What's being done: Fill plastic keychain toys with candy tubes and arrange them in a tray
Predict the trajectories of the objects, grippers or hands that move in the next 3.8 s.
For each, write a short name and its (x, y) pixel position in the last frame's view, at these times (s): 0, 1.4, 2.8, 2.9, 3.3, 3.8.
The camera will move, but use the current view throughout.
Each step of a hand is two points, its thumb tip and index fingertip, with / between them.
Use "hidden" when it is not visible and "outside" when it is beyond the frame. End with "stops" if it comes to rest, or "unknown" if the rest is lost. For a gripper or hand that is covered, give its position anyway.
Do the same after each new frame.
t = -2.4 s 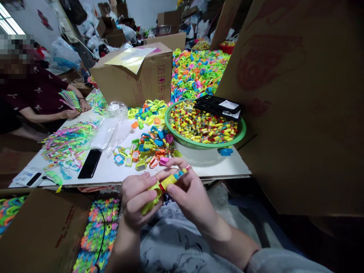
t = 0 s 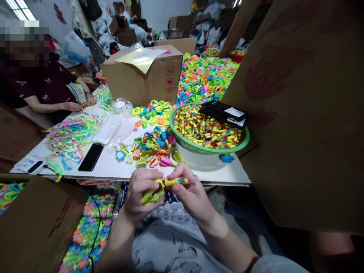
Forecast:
black plastic grid tray: (222, 111) (222, 111) (160, 155) (155, 161) (148, 171) (133, 176)
left hand: (162, 190)/(158, 186) (119, 172)/(123, 174) (141, 166)/(144, 159) (146, 169)/(148, 162) (139, 187)/(140, 180) (129, 188)/(128, 182)
right hand: (172, 184)/(169, 180) (166, 148)/(166, 143) (173, 153)/(171, 146) (165, 162)/(163, 155) (160, 169)/(158, 163) (147, 177)/(146, 171)

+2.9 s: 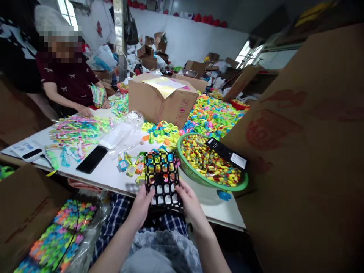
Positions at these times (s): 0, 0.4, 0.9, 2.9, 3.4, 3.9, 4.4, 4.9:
black plastic grid tray: (163, 180) (153, 189) (139, 191) hidden hidden (124, 203) (136, 186) (145, 194)
left hand: (155, 187)/(154, 179) (140, 204)/(139, 196) (129, 203)/(127, 195) unknown
right hand: (175, 185)/(171, 176) (165, 190)/(162, 182) (152, 196)/(150, 188) unknown

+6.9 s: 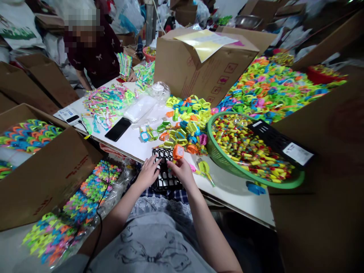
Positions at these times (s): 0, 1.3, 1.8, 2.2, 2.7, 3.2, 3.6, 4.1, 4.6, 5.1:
black plastic grid tray: (166, 169) (168, 174) (171, 174) (169, 155) (169, 158) (169, 169) (169, 169) stops
orange keychain toy with candy tube: (178, 153) (159, 146) (157, 145) stops
yellow keychain toy with candy tube: hidden hidden hidden hidden hidden (184, 133) (183, 142) (169, 139) (165, 141) (165, 143)
left hand: (158, 169)/(161, 160) (156, 160)/(155, 154) (157, 149)/(157, 148) stops
right hand: (167, 161)/(171, 161) (156, 152)/(155, 150) unknown

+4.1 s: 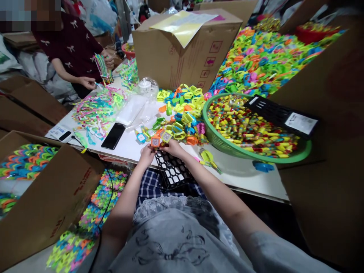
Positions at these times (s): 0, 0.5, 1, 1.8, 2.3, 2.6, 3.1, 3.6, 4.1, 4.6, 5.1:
yellow keychain toy with candy tube: (166, 136) (163, 139) (163, 141) (162, 140) (162, 140) (162, 139) (163, 139) (163, 141) (160, 141) (162, 144) (160, 141)
pink keychain toy with candy tube: (196, 160) (196, 160) (196, 160) (196, 160) (193, 161) (186, 137) (171, 137) (169, 139) (166, 139) (168, 143) (166, 139)
left hand: (155, 151)/(158, 148) (158, 150)/(157, 145) (156, 149)/(158, 147) (161, 145)/(160, 145) (160, 145)/(160, 145) (161, 145)/(161, 145) (161, 146)/(161, 145) (162, 146)/(160, 144) (156, 147)/(156, 144) (157, 146)/(157, 148) (164, 147)/(162, 142)
right hand: (160, 148)/(159, 146) (160, 148)/(155, 145) (159, 149)/(155, 147) (183, 147)/(178, 140) (201, 165)/(200, 163) (177, 147)/(177, 147) (167, 146)/(162, 142) (166, 146)/(160, 145) (162, 149)/(159, 144) stops

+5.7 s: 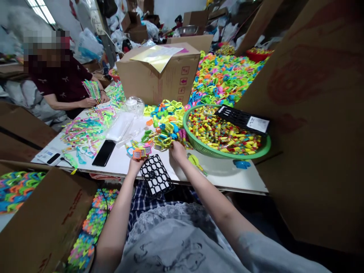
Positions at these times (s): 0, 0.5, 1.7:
blue keychain toy with candy tube: (180, 136) (168, 135) (155, 149)
right hand: (170, 148)/(169, 146) (162, 146)/(160, 146) (153, 156)/(149, 154)

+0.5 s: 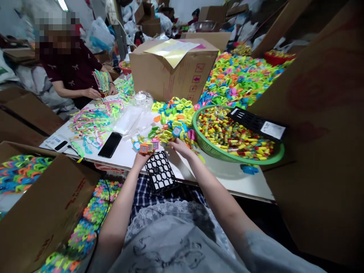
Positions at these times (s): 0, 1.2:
blue keychain toy with candy tube: (177, 132) (161, 146)
right hand: (169, 143)/(167, 142) (159, 152)/(154, 149)

